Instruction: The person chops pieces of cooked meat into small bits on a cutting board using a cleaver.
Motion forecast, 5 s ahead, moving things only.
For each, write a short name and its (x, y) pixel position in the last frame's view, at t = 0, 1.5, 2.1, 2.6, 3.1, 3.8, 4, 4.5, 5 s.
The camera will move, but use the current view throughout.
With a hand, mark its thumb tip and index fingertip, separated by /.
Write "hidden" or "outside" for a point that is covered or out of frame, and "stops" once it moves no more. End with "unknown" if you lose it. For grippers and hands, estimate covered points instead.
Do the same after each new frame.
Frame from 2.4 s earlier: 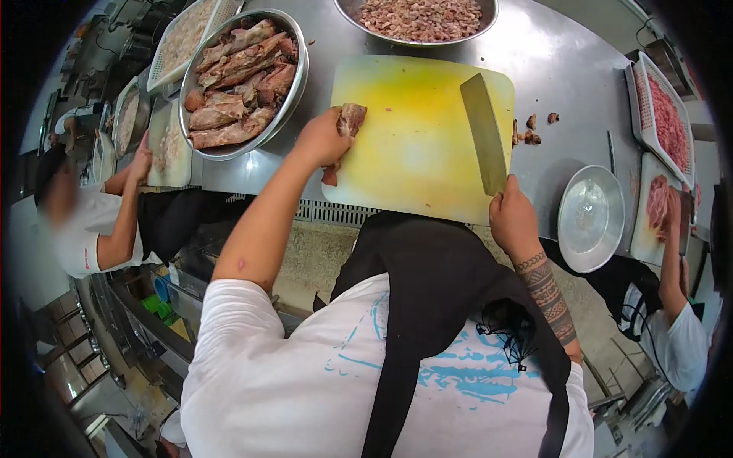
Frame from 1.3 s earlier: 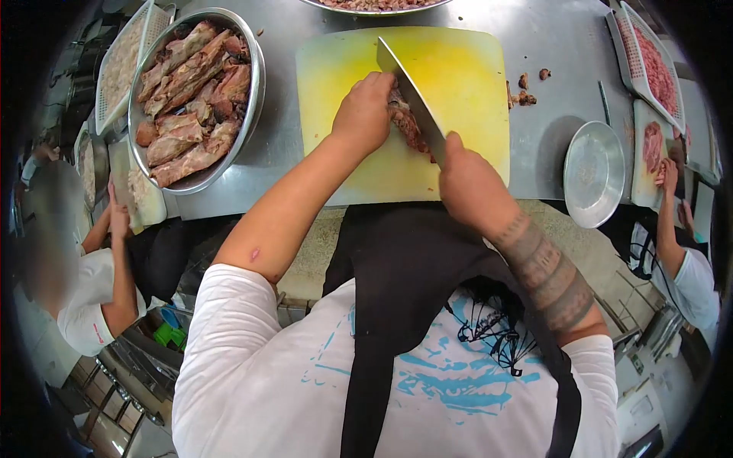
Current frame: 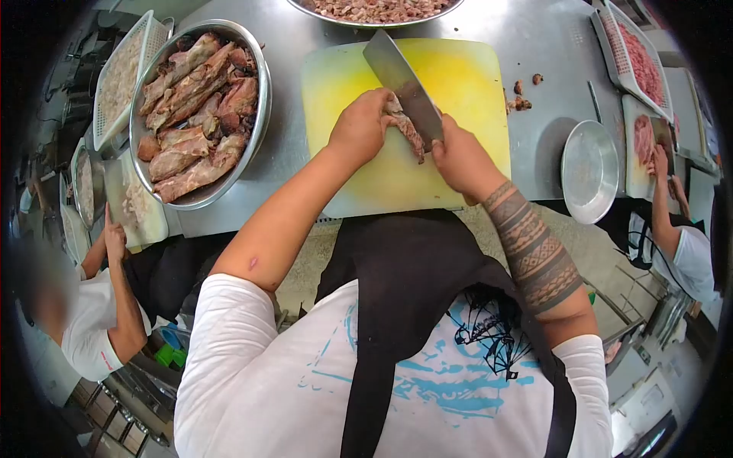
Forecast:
steel cleaver: (405, 89) (507, 127) (505, 144) (417, 130) (423, 126) (402, 103) (420, 111) (402, 122) (375, 97)
piece of cooked meat: (404, 125) (426, 121) (379, 121) (389, 124) (399, 130) (398, 129) (396, 129) (390, 126) (396, 124)
left hand: (397, 117)/(388, 97) (404, 122)/(417, 86) (385, 143)/(374, 123) (394, 130)/(370, 123) (389, 118)/(378, 100) (389, 121)/(378, 105) (387, 110)/(375, 101) (371, 106)/(364, 102) (374, 118)/(374, 114)
right hand: (434, 140)/(438, 122) (516, 195)/(522, 188) (514, 209)/(522, 204) (464, 193)/(463, 176) (473, 190)/(477, 178) (445, 156)/(449, 144) (465, 172)/(467, 155) (453, 186)/(455, 170) (420, 155)/(420, 145)

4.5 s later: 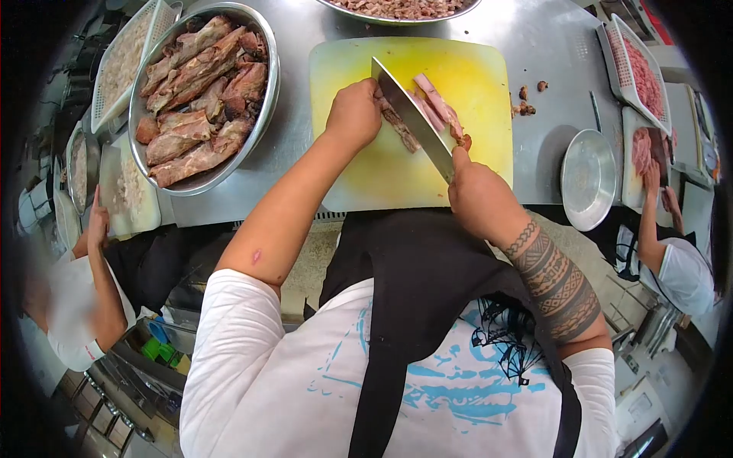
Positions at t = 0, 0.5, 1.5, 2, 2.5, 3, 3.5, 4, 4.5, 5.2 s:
steel cleaver: (412, 118) (386, 91) (440, 120) (490, 119) (457, 96) (460, 120) (462, 112) (442, 105) (466, 115) (424, 111)
piece of cooked meat: (397, 123) (404, 120) (394, 151) (389, 156) (389, 156) (389, 156) (389, 156) (389, 156) (389, 151) (402, 122)
small meat portion with browned end: (443, 109) (443, 109) (443, 109) (455, 119) (450, 120) (452, 123) (461, 129) (482, 127) (482, 127) (463, 142)
left hand: (380, 100)/(373, 96) (382, 113)/(382, 109) (393, 112)/(376, 87) (439, 101)/(442, 84) (435, 111)/(441, 97) (431, 105)/(430, 91) (432, 110)/(426, 94) (432, 104)/(435, 91) (392, 113)/(381, 86) (419, 127)/(393, 94)
right hand: (459, 184)/(462, 169) (427, 152)/(428, 142) (467, 192)/(474, 182) (494, 184)/(503, 177) (472, 162)/(478, 145) (487, 190)/(491, 176) (485, 182)/(491, 170) (465, 178)/(470, 167) (478, 187)/(487, 177) (454, 189)/(459, 176)

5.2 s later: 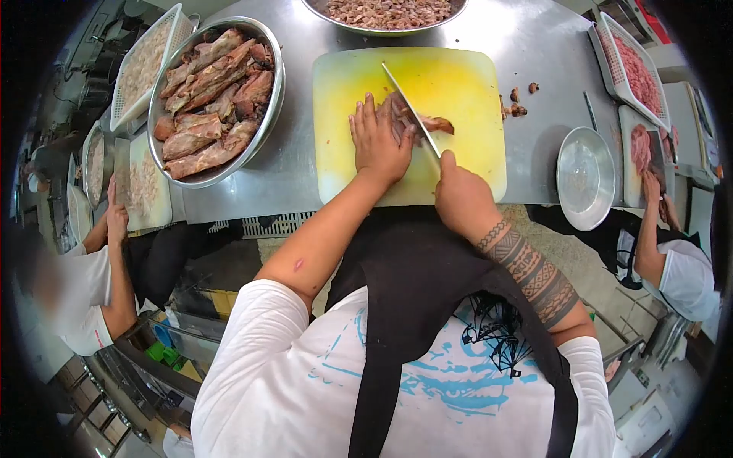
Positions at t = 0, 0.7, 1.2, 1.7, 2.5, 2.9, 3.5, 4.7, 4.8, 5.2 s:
steel cleaver: (412, 111) (476, 149) (426, 104) (437, 125) (442, 101) (418, 117) (430, 122) (447, 121) stops
piece of cooked meat: (395, 124) (373, 117) (373, 117) (373, 117) (392, 133) (389, 131) (389, 131) (384, 115) (388, 126) (392, 126)
left hand: (410, 128)/(385, 98) (417, 131)/(415, 126) (419, 133)/(418, 130) (418, 129)/(411, 126) (379, 109)/(372, 102) (364, 113)/(356, 103) (366, 116)/(356, 104) (412, 140)/(416, 135) stops
right hand: (444, 183)/(448, 171) (504, 213)/(511, 204) (459, 161)/(463, 153) (474, 185)/(475, 175) (470, 182)/(479, 172) (451, 184)/(456, 177) (455, 187)/(461, 179) (468, 180)/(475, 173) stops

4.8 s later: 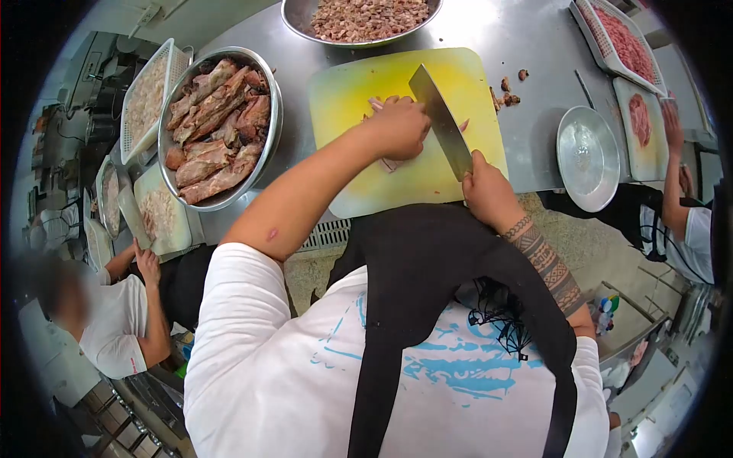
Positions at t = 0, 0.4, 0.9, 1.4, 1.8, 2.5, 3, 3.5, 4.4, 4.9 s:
steel cleaver: (441, 119) (438, 121) (439, 121) (438, 121) (438, 116) (392, 114) (401, 121) (453, 105) (427, 97) (417, 94)
piece of cooked meat: (384, 133) (387, 133) (389, 135) (391, 142) (404, 130) (383, 131) (380, 127) (366, 130) stops
left hand: (412, 143)/(418, 135) (410, 141)/(414, 136) (406, 143)/(412, 134) (400, 123)/(406, 108) (417, 146)/(404, 100) (416, 137)/(368, 101) (409, 137)/(368, 102) (437, 130)/(437, 115) (434, 123)/(432, 123) (439, 127)/(436, 122)
right hand: (469, 174)/(475, 166) (467, 176)/(473, 170) (467, 177)/(473, 166) (469, 176)/(474, 166) (466, 165)/(471, 158) (439, 165)/(442, 148) (444, 178)/(449, 164) (487, 162)/(490, 156) (460, 147)/(468, 139) (455, 149)/(464, 141)

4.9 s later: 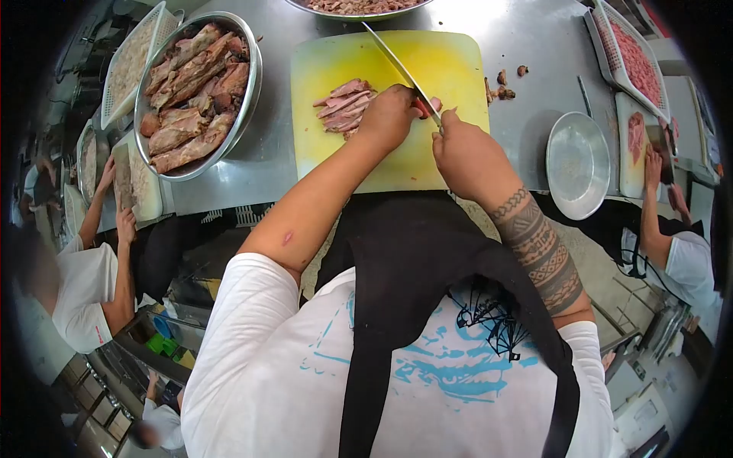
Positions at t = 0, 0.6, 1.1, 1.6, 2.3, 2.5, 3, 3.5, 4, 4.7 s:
steel cleaver: (404, 73) (398, 70) (466, 77) (474, 93) (479, 85) (475, 95) (475, 102) (451, 104) (455, 100) (437, 104)
small meat portion with browned end: (423, 108) (426, 104) (431, 106) (438, 105) (431, 97) (433, 88) (443, 109) (419, 112) stops
left hand: (424, 111)/(422, 105) (421, 106)/(415, 105) (414, 103)/(437, 82) (438, 115)/(435, 110) (431, 104)/(427, 98) (433, 88)/(428, 85) (445, 111)/(437, 103) (418, 118)/(414, 109) stops
right hand: (438, 136)/(449, 129) (431, 136)/(439, 124) (480, 152)/(489, 156) (482, 160)/(490, 170) (490, 150)/(498, 156) (490, 162)/(498, 166) (487, 168)/(496, 176) (471, 173)/(480, 177) (474, 169)/(482, 169) (461, 168)/(471, 169)

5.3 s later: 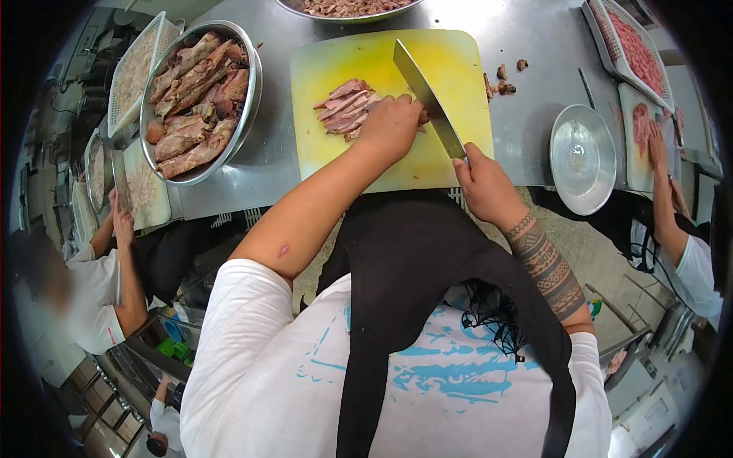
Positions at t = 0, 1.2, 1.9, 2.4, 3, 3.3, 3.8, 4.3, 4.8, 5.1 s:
steel cleaver: (429, 98) (412, 77) (413, 90) (405, 82) (400, 84) (399, 81) (491, 130) (442, 112) (469, 49) (498, 111)
small meat portion with browned end: (421, 118) (414, 120) (420, 117) (419, 116) (417, 116) (420, 114) (420, 116) (426, 109) (400, 30) outside
left hand: (413, 123)/(416, 118) (405, 120)/(410, 113) (403, 123)/(405, 119) (395, 118)/(399, 116) (393, 115)/(396, 115) (391, 114)/(394, 114) (422, 148)/(418, 105) (451, 109)/(421, 80) unknown
right hand: (457, 161)/(469, 165) (423, 139)/(435, 143) (418, 150)/(428, 156) (415, 142)/(426, 145) (406, 141)/(419, 136) (406, 140)/(416, 134) (501, 188)/(499, 175) (445, 168)/(448, 161) (507, 123)/(506, 107) (516, 168)/(519, 152)

